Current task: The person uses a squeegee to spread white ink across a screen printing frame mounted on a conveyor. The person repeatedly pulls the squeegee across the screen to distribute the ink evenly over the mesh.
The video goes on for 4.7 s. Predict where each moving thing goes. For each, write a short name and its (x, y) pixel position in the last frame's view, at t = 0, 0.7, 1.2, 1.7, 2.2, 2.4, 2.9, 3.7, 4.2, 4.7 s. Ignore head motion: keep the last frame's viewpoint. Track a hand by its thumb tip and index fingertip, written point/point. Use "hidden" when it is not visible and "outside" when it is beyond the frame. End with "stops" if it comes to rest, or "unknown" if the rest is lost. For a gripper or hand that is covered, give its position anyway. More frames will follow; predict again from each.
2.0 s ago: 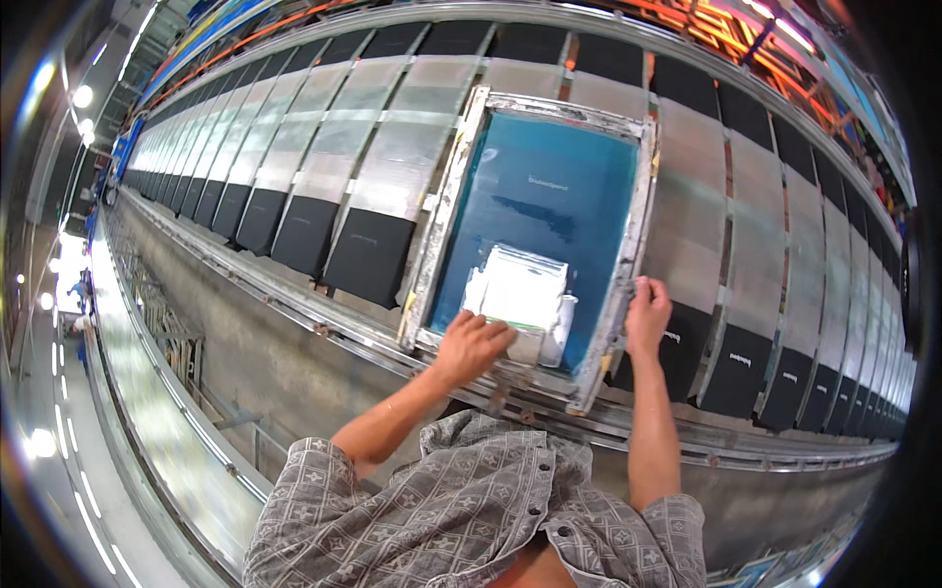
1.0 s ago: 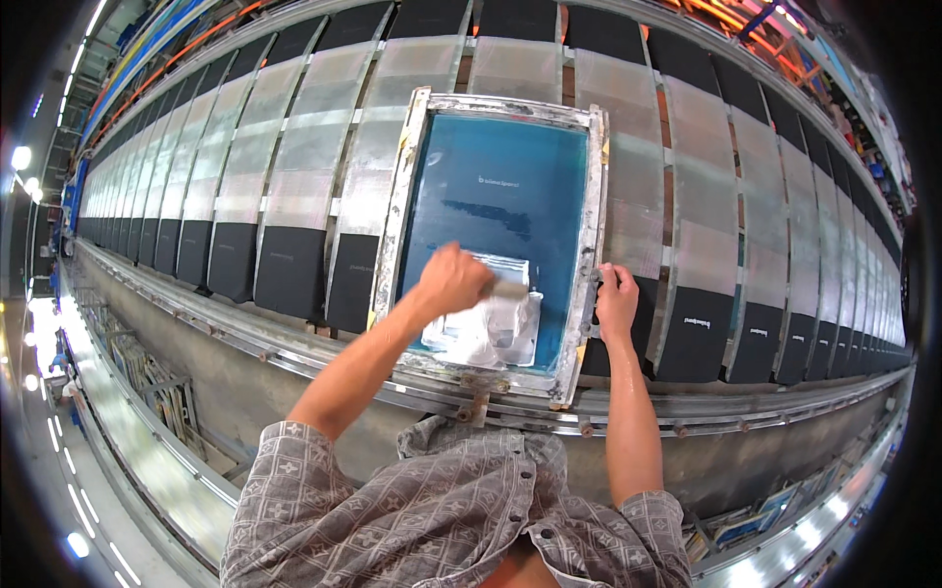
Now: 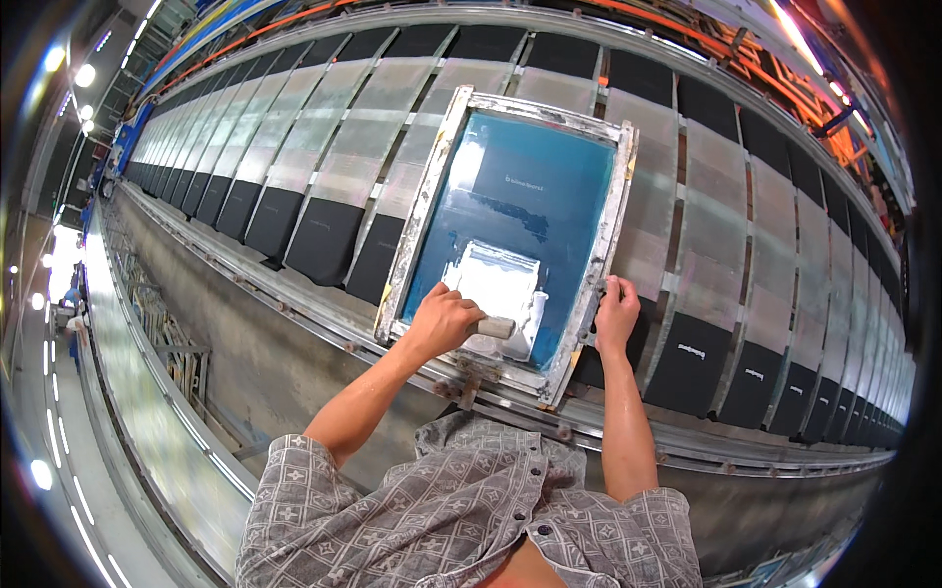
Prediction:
metal printing frame with blue mesh: (511, 240) (512, 248) (512, 248) (455, 221) (433, 222) (432, 223) (430, 221) (363, 198) stops
squeegee with green blade: (483, 325) (507, 259) (507, 261) (421, 303) (401, 276) (418, 227) (404, 255) (326, 265) (351, 204) (341, 227)
left hand: (473, 325)/(483, 319) (498, 270)/(492, 257) (497, 271)/(490, 263) (408, 305)/(420, 296) (395, 280)/(391, 272) (410, 235)/(406, 226) (397, 259)/(393, 252) (314, 265)/(322, 260) (344, 212)/(344, 202) (332, 233)/(331, 227)
right hand: (615, 278)/(609, 283) (609, 285)/(604, 291) (608, 282)/(604, 288) (557, 257)/(552, 261) (523, 252)/(521, 258) (519, 252)/(517, 259) (519, 251)/(517, 258) (436, 222)/(436, 230) stops

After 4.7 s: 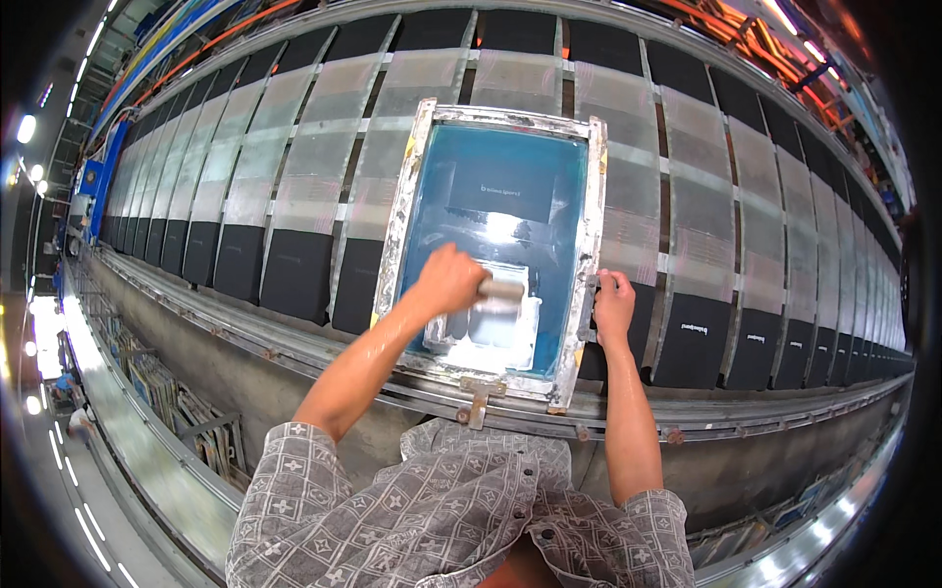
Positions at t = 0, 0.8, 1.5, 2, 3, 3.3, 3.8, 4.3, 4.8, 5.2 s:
metal printing frame with blue mesh: (496, 250) (403, 232) (407, 236) (402, 236) (332, 227) (332, 228) (322, 228) (269, 216) stops
squeegee with green blade: (490, 288) (385, 318) (390, 303) (388, 282) (316, 237) (314, 282) (303, 276) (251, 280) (256, 239) (258, 253)
left hand: (479, 297)/(476, 290) (369, 326)/(378, 314) (379, 306)/(382, 298) (373, 288)/(387, 277) (306, 248)/(311, 235) (305, 288)/(308, 280) (294, 287)/(304, 270) (242, 284)/(247, 277) (248, 250)/(252, 237) (249, 259)/(251, 252)
right hand: (603, 270)/(597, 276) (510, 252)/(508, 259) (509, 256)/(505, 263) (507, 250)/(504, 256) (410, 241)/(410, 247) (412, 243)/(410, 250) (402, 234)/(402, 240) (327, 227)/(329, 232) stops

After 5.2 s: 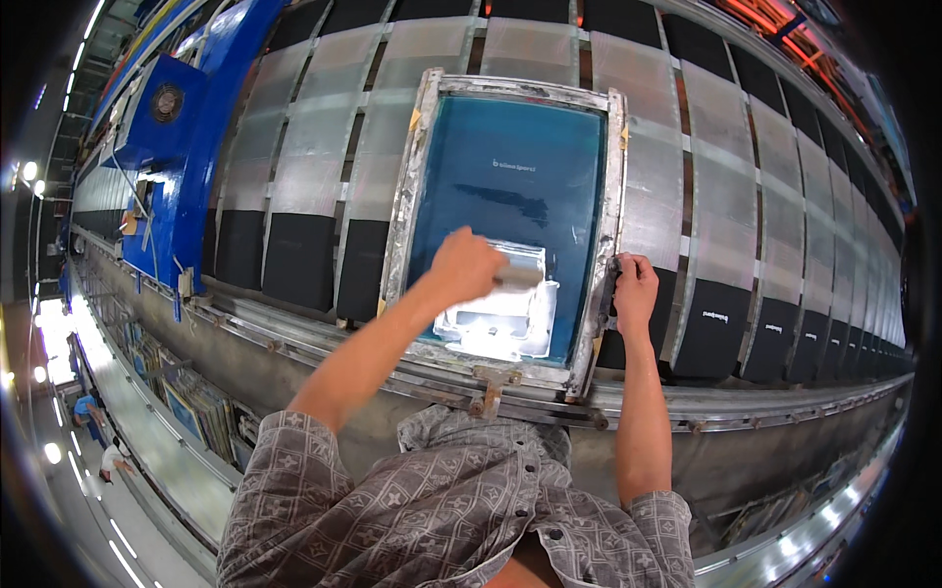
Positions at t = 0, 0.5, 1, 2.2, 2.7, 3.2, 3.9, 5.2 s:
metal printing frame with blue mesh: (508, 226) (508, 227) (511, 217) (642, 171) hidden hidden (50, 437) (47, 245)
squeegee with green blade: (508, 275) (499, 313) (496, 338) (320, 405) (118, 554) hidden (87, 515) (48, 285)
left hand: (490, 283)/(493, 273) (481, 322)/(483, 309) (476, 337)/(494, 324) (278, 423)/(343, 357) (101, 514)/(110, 508) unknown
right hand: (624, 254)/(618, 260) (625, 252)/(620, 256) (642, 242)/(635, 247) unknown

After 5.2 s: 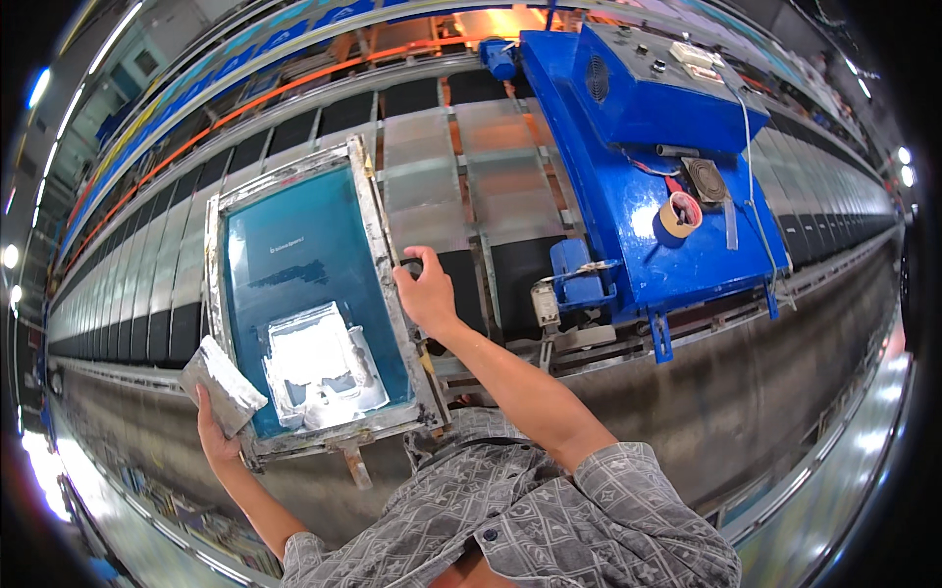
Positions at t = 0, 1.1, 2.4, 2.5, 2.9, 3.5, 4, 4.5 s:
metal printing frame with blue mesh: (306, 298) (344, 332) (356, 358) (357, 356) (359, 357) stops
squeegee with green blade: (222, 385) (292, 407) (336, 412) (351, 410) (372, 408) (361, 376) (364, 363) (384, 411)
left hand: (197, 390)/(212, 374) (275, 413)/(284, 401) (347, 415)/(337, 424) (360, 416)/(350, 421) (375, 421)/(365, 410) (359, 387)/(353, 380) (361, 373)/(356, 366) (380, 419)/(378, 414)
right hand: (396, 271)/(408, 254) (409, 273)/(411, 274) (429, 328)/(431, 327) (428, 329)/(431, 327) (427, 327)/(431, 325) (434, 327)/(438, 329) stops

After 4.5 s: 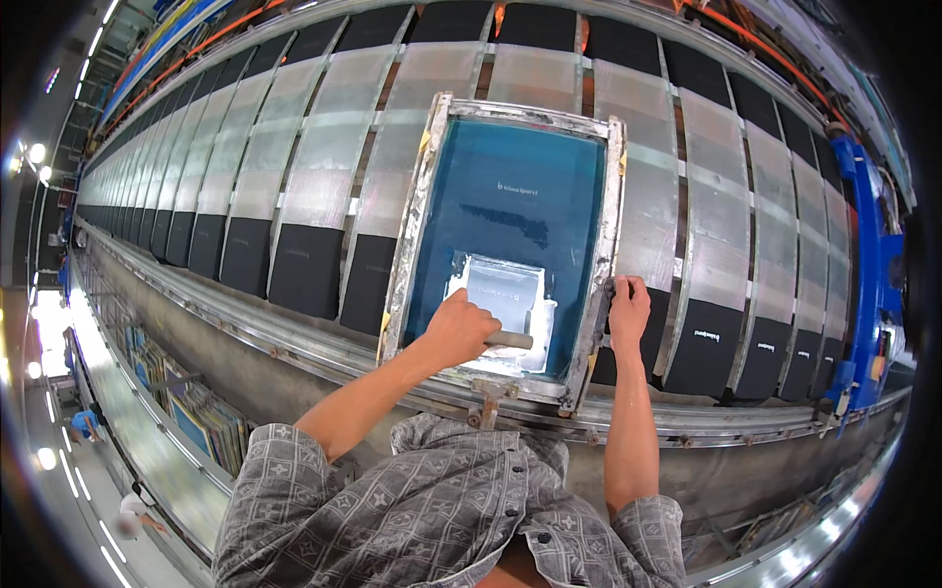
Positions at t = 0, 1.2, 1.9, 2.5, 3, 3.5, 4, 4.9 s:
metal printing frame with blue mesh: (508, 247) (420, 227) (417, 231) (415, 230) (338, 215) (345, 221) (347, 221) (283, 211)
squeegee with green blade: (497, 337) (399, 315) (407, 274) (392, 299) (313, 298) (328, 229) (319, 259) (255, 283)
left hand: (485, 344)/(486, 336) (385, 322)/(390, 311) (398, 284)/(396, 272) (380, 303)/(393, 293) (301, 305)/(308, 293) (319, 239)/(326, 223) (312, 268)/(311, 256) (249, 289)/(250, 281)
right hand: (621, 278)/(619, 282) (529, 251)/(528, 255) (522, 258)/(518, 266) (526, 247)/(527, 253) (424, 233)/(427, 239) (425, 239)/(431, 248) (428, 238)/(436, 246) (341, 221)/(349, 229)

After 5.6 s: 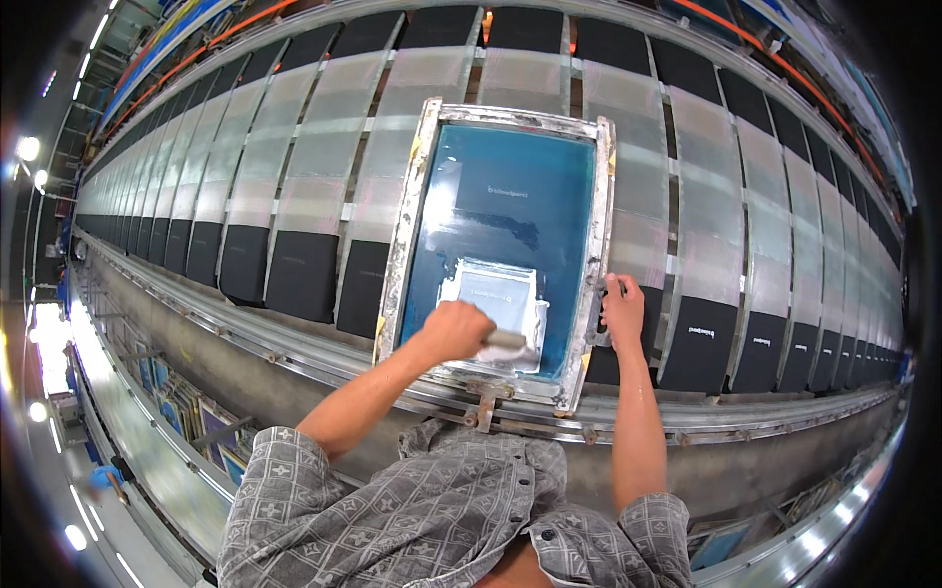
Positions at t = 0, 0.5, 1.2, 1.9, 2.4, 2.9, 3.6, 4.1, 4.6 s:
metal printing frame with blue mesh: (500, 250) (499, 250) (417, 236) (413, 238) (394, 230) (343, 228) (334, 228) (329, 227) (278, 220)
squeegee with green blade: (492, 337) (490, 346) (395, 296) (394, 289) (368, 335) (313, 306) (312, 308) (295, 310) (250, 294)
left hand: (486, 339)/(481, 328) (471, 352)/(490, 335) (389, 306)/(387, 294) (387, 297)/(384, 289) (354, 340)/(364, 327) (304, 314)/(308, 304) (305, 310)/(306, 303) (287, 318)/(294, 304) (243, 298)/(247, 292)
right hand: (610, 275)/(607, 282) (618, 264)/(615, 270) (524, 256)/(524, 261) (517, 258)/(517, 265) (503, 241)/(501, 249) (428, 244)/(433, 251) (413, 243)/(417, 251) (411, 228)/(416, 234) (336, 230)/(341, 233)

